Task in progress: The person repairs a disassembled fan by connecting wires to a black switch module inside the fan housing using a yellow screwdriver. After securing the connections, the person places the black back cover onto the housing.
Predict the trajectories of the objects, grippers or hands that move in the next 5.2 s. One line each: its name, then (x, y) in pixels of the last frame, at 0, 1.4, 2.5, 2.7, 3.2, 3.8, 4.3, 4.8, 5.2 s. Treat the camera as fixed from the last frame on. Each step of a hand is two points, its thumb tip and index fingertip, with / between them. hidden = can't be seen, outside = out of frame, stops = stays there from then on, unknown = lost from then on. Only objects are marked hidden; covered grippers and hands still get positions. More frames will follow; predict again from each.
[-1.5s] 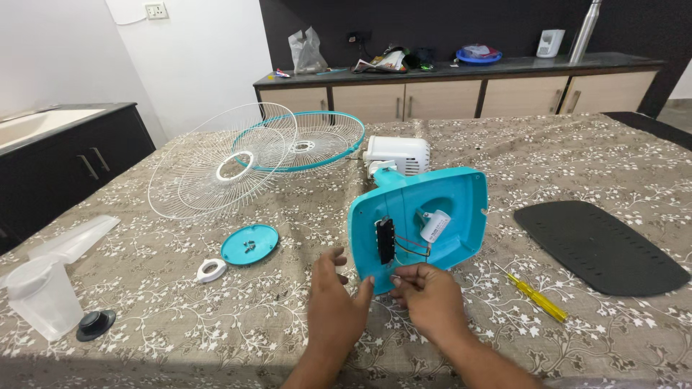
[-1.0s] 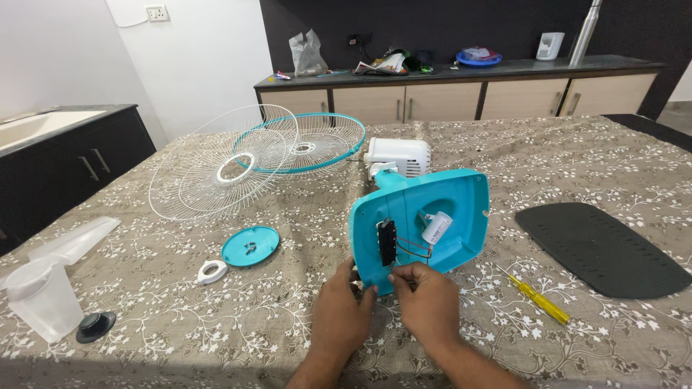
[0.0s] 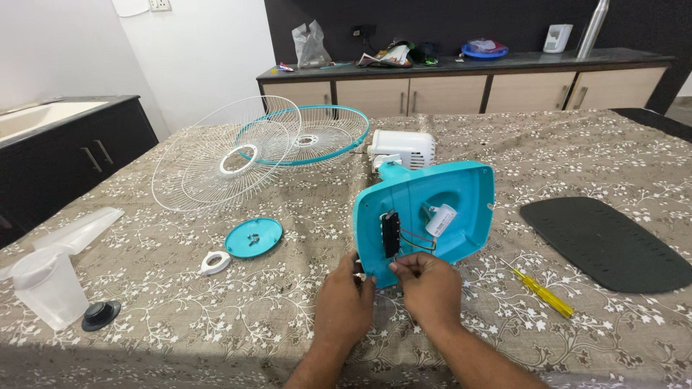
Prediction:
yellow screwdriver: (541, 291) (541, 291) (418, 305) (419, 304) (422, 305) (425, 306) (427, 305) (429, 303) (428, 298)
left hand: (372, 278)/(360, 256) (376, 281)/(359, 253) (383, 281)/(348, 242) (391, 267)/(348, 229) (391, 268)/(359, 240) (392, 267)/(359, 237) (392, 267)/(361, 240) (392, 264)/(362, 247) (392, 264)/(362, 247)
right hand: (393, 264)/(399, 265) (406, 273)/(421, 274) (415, 297)/(401, 297) (414, 294)/(401, 299) (417, 298)/(404, 304) (417, 299)/(404, 303) (419, 295)/(408, 302) (416, 286)/(409, 298) (419, 282)/(411, 290)

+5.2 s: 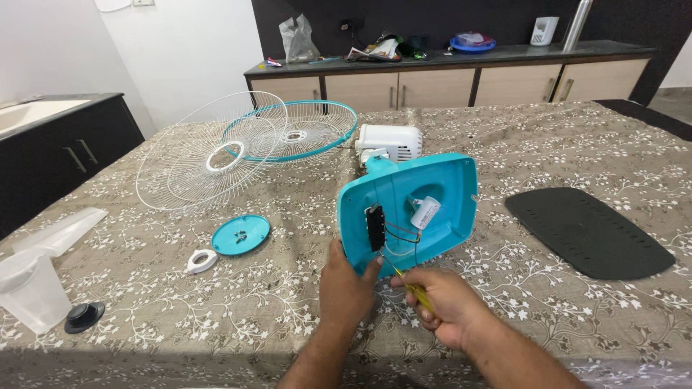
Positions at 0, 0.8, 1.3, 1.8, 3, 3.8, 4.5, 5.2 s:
yellow screwdriver: (414, 291) (415, 293) (416, 295) (420, 295) hidden (312, 280) (315, 288) (394, 275)
small metal screw: hidden hidden hidden hidden hidden (190, 269) (193, 267) (369, 281)
left hand: (378, 259)/(349, 243) (378, 259)/(337, 233) (371, 266)/(381, 251) (379, 257)/(376, 252) (236, 273)/(235, 270) (193, 269)/(193, 271) (196, 269)/(196, 270) (364, 285)/(363, 278)
right hand: (406, 276)/(399, 284) (407, 276)/(399, 283) (407, 276)/(399, 283) (417, 279)/(405, 288) (326, 292)/(306, 265) (333, 288)/(327, 282) (326, 298)/(326, 290) (379, 286)/(374, 279)

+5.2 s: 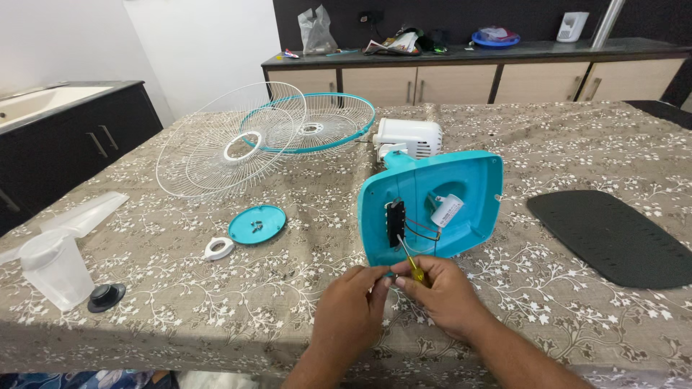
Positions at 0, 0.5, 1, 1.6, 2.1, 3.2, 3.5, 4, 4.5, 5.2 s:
yellow screwdriver: (416, 271) (416, 273) (416, 274) (428, 264) (424, 259) (428, 254) (432, 251) (428, 260) (430, 288) (431, 289)
left hand: (387, 279)/(386, 272) (390, 279)/(392, 290) (388, 274)/(381, 280) (378, 261)/(347, 243) (394, 260)/(371, 241) (399, 254)/(364, 239) stops
right hand: (399, 281)/(394, 274) (395, 286)/(396, 281) (394, 282)/(390, 281) (408, 263)/(408, 267) (405, 254)/(409, 256) (403, 253)/(403, 255) (404, 252)/(408, 255) (412, 262)/(409, 258) (426, 283)/(416, 274) (430, 270)/(411, 283)

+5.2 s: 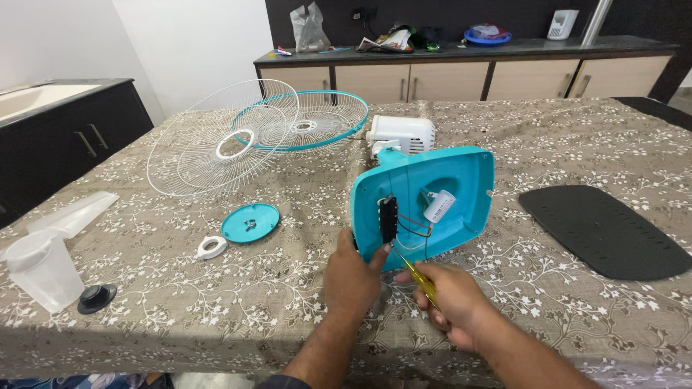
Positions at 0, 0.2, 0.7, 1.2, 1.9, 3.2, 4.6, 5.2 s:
right hand: (422, 265)/(404, 278) (411, 270)/(406, 279) (404, 271)/(407, 275) (409, 272)/(411, 267) (414, 265)/(407, 268) (415, 286)/(406, 279) (421, 287)/(417, 280) (425, 287)/(416, 281)

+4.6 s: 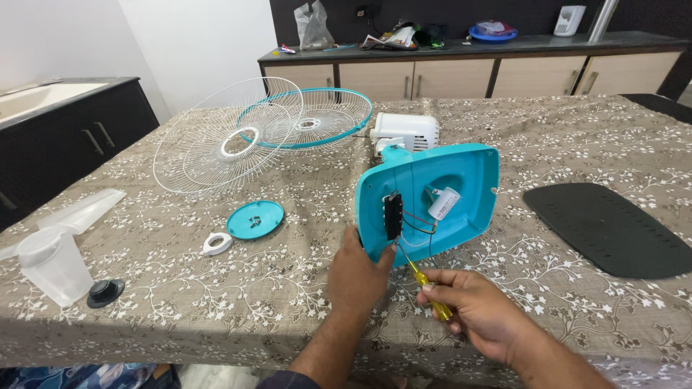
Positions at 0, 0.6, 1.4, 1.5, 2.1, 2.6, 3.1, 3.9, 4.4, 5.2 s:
yellow screwdriver: (428, 289) (430, 288) (430, 285) (431, 286) (426, 276) (434, 273) (433, 275) (432, 279) (428, 274) (427, 266)
right hand: (425, 285)/(421, 278) (429, 286)/(420, 279) (429, 283)/(422, 277) (429, 282)/(422, 278) (411, 273)/(426, 256) (425, 269)/(432, 276) (420, 272)/(431, 276) (421, 258)/(418, 273) (423, 259)/(419, 276) (414, 265)/(422, 265)

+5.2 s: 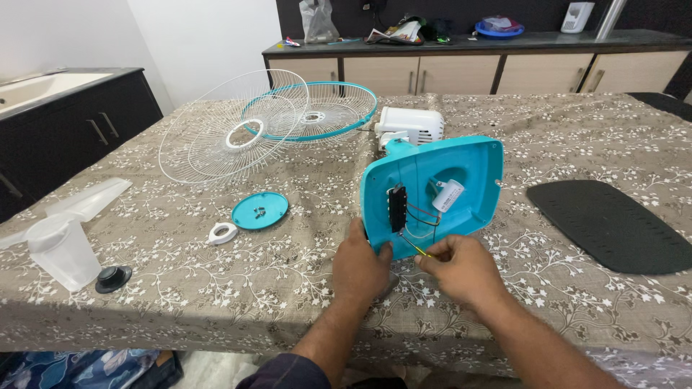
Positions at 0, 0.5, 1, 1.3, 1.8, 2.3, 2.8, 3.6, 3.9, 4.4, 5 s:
right hand: (417, 256)/(424, 257) (425, 245)/(417, 261) (418, 250)/(421, 259) (415, 253)/(420, 262) (425, 245)/(415, 260) (417, 251)/(424, 267) (424, 261)/(437, 265) (423, 252)/(422, 266) (412, 261)/(420, 260) (418, 251)/(420, 264) (428, 248)/(414, 259)

